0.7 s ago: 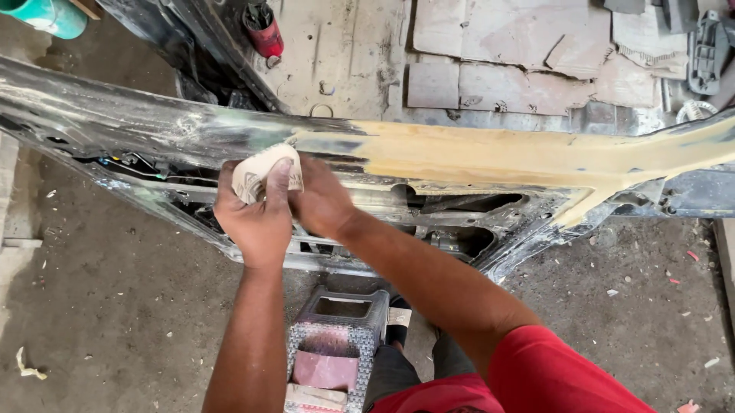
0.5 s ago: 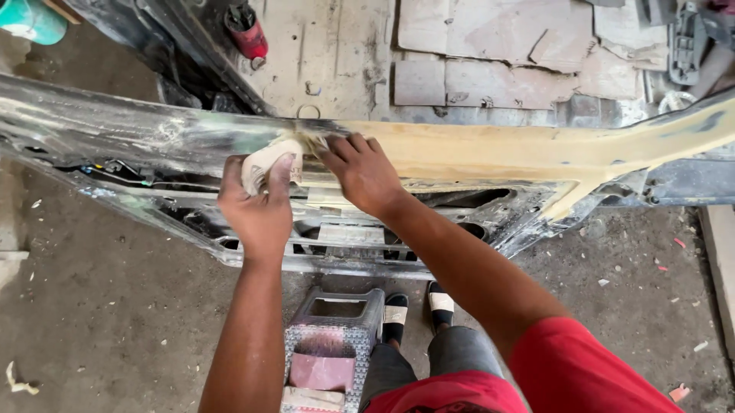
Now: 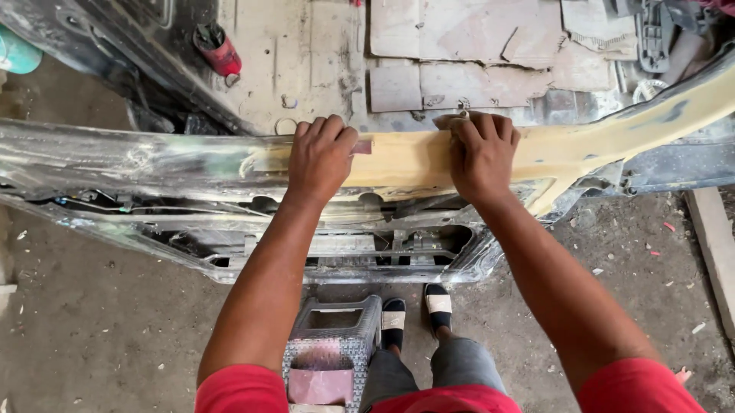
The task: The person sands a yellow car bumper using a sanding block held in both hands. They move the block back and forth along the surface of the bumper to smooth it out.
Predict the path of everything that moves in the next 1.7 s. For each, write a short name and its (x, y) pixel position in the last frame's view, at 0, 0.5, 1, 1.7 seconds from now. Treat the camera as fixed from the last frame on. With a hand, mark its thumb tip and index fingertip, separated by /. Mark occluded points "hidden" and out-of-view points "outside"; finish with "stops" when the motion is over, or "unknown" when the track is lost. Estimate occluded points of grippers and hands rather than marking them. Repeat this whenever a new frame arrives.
left hand: (346, 146)/(348, 140) (365, 133)/(362, 125) (368, 134)/(352, 135) (358, 138)/(340, 137)
right hand: (458, 135)/(449, 124) (443, 137)/(445, 126) stops

